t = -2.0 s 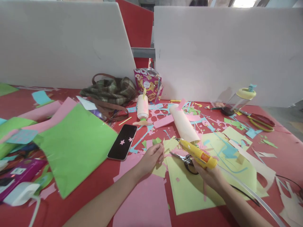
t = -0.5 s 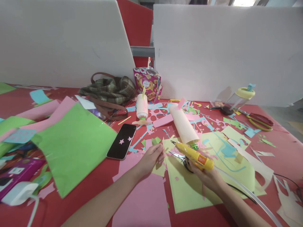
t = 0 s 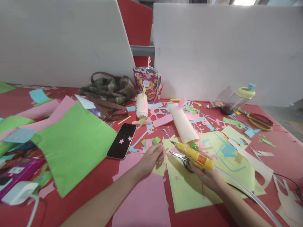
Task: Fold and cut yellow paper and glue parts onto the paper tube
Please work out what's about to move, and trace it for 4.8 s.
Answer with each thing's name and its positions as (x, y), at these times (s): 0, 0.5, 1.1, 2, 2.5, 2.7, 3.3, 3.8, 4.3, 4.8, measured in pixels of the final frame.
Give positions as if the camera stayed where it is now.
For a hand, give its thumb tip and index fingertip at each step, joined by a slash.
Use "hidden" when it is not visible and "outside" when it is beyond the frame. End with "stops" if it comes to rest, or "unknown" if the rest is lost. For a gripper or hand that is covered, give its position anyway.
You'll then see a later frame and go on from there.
yellow hot glue gun: (195, 156) (198, 154) (194, 157) (204, 148) (238, 129) (222, 134) (217, 138) hidden hidden hidden
paper-wrapped bottle tube with pink wings: (184, 124) (184, 124) (184, 124) (184, 124) (184, 124) (184, 124) (184, 124) (183, 127) (183, 126) (185, 146)
long translucent glue stick: (249, 192) (252, 192) (248, 193) (256, 190) (266, 189) (230, 185) (233, 189) (244, 221) stops
left hand: (164, 146)/(161, 156) (164, 146)/(161, 156) (164, 146)/(161, 156) (164, 146)/(161, 156) (161, 143)/(160, 151) (161, 142)/(160, 149) (161, 143)/(159, 146) (159, 144)/(158, 145) (159, 143)/(158, 144) (155, 142)/(153, 144)
right hand: (192, 162)/(191, 163) (193, 160)/(193, 159) (191, 163)/(191, 166) (197, 156)/(198, 161) (227, 137)/(230, 132) (225, 140)/(224, 134) (215, 132)/(212, 126) (178, 124)/(183, 113) (180, 120)/(182, 114) (181, 133)/(176, 123)

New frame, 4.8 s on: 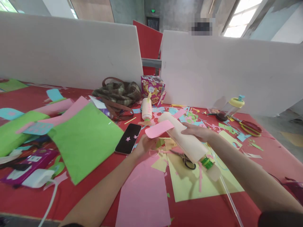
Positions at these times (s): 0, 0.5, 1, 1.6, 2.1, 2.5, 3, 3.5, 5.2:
paper-wrapped bottle tube with pink wings: (186, 139) (185, 147) (185, 148) (185, 150) (185, 150) (185, 150) (184, 151) (184, 151) (179, 140)
left hand: (159, 140)/(157, 141) (159, 144)/(159, 140) (159, 142)/(158, 139) (156, 136)/(157, 138) (157, 137)/(158, 139) (157, 140)/(157, 136) (158, 140)/(156, 138) (158, 140)/(155, 137) (131, 122)/(132, 121)
right hand: (182, 132)/(177, 124) (180, 140)/(175, 130) (179, 142)/(174, 132) (179, 145)/(173, 135) (178, 146)/(173, 135) (178, 146)/(174, 134) (177, 147)/(173, 134) (176, 149)/(173, 133) (189, 135)/(190, 131)

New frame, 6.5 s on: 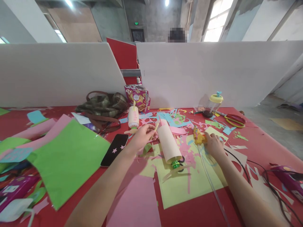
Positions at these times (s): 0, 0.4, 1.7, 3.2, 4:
yellow hot glue gun: (199, 136) (212, 129) (187, 151) stops
narrow folded yellow paper strip: (156, 127) (164, 132) stops
long translucent glue stick: (212, 183) (229, 176) (219, 180) (220, 183) (222, 184)
left hand: (155, 131)/(155, 131) (166, 137)/(163, 133) (165, 140)/(163, 138) stops
right hand: (208, 143)/(204, 134) (205, 139)/(204, 135) (182, 155)/(184, 158) (183, 155)/(179, 153) (184, 156)/(182, 156)

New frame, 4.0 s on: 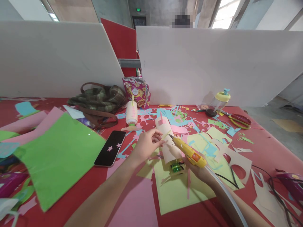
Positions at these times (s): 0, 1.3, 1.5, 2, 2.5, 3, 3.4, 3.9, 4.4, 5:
yellow hot glue gun: (189, 152) (189, 153) (191, 150) (195, 140) (189, 127) (187, 124) (189, 123) (189, 124) stops
narrow folded yellow paper strip: (166, 134) (166, 135) (166, 135) (170, 137) (189, 165) (189, 160) (187, 157) (185, 152) (185, 153) (179, 150)
long translucent glue stick: (228, 197) (229, 197) (230, 196) (228, 193) (196, 184) (193, 193) (183, 194) (167, 192) (152, 191) (155, 189)
left hand: (165, 142)/(162, 137) (165, 140)/(163, 137) (164, 140)/(163, 137) (170, 145)/(169, 142) (195, 176)/(188, 174) (195, 173)/(195, 174) (190, 168)/(191, 170) (185, 161)/(184, 167) (185, 163)/(182, 167) (181, 156)/(179, 158)
right hand: (185, 159)/(183, 159) (184, 158)/(185, 159) (186, 157)/(189, 161) (189, 148)/(193, 153) (189, 138)/(192, 128) (190, 137)/(190, 123) (193, 137)/(191, 123) (196, 137)/(192, 123) (195, 138)/(192, 124) (194, 136)/(194, 126)

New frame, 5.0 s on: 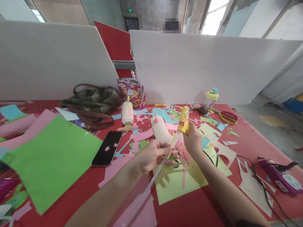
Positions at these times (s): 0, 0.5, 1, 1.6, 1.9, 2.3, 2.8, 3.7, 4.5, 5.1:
yellow hot glue gun: (184, 120) (177, 126) (174, 129) (174, 129) (179, 125) (181, 123) (179, 125) (178, 124) (165, 130) (167, 131)
narrow folded yellow paper strip: (173, 143) (170, 137) (173, 144) (170, 142) (172, 140) (174, 141) (170, 140) (165, 135) (163, 131) (166, 131)
long translucent glue stick: (152, 181) (175, 179) (174, 183) (173, 182) (170, 180) (162, 181) (131, 173) (199, 176) (222, 173) (224, 169)
left hand: (175, 148)/(174, 150) (169, 142)/(171, 145) (167, 144)/(173, 148) (167, 143)/(170, 146) (175, 145)/(174, 148) (177, 148)/(178, 152) (169, 143)/(170, 151) (168, 140)/(169, 143) (166, 137)/(166, 139) (169, 139)/(169, 139)
right hand: (187, 132)/(187, 122) (182, 138)/(180, 128) (181, 140)/(177, 130) (180, 140)/(177, 131) (181, 135)/(181, 127) (185, 134)/(185, 125) (182, 135)/(182, 127) (174, 133)/(177, 131) (167, 139)/(166, 138) (176, 137)/(178, 131)

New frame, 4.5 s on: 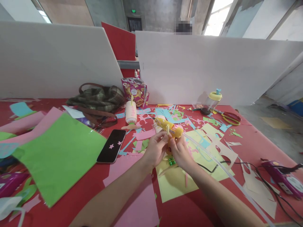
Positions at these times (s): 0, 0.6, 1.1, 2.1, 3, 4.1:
narrow folded yellow paper strip: (168, 130) (171, 130) (173, 137) (172, 133) (170, 131) (170, 132)
long translucent glue stick: (226, 172) (228, 168) (233, 175) (249, 172) (244, 154) (243, 151)
left hand: (171, 136)/(170, 138) (174, 137)/(173, 138) (177, 142)/(178, 146) (176, 141)/(175, 144) (174, 138)/(175, 140) (175, 139)/(175, 141)
right hand: (171, 138)/(169, 137) (180, 136)/(182, 130) (185, 133)/(186, 128) (192, 137)/(194, 137) (189, 133)/(190, 130) (183, 133)/(188, 130)

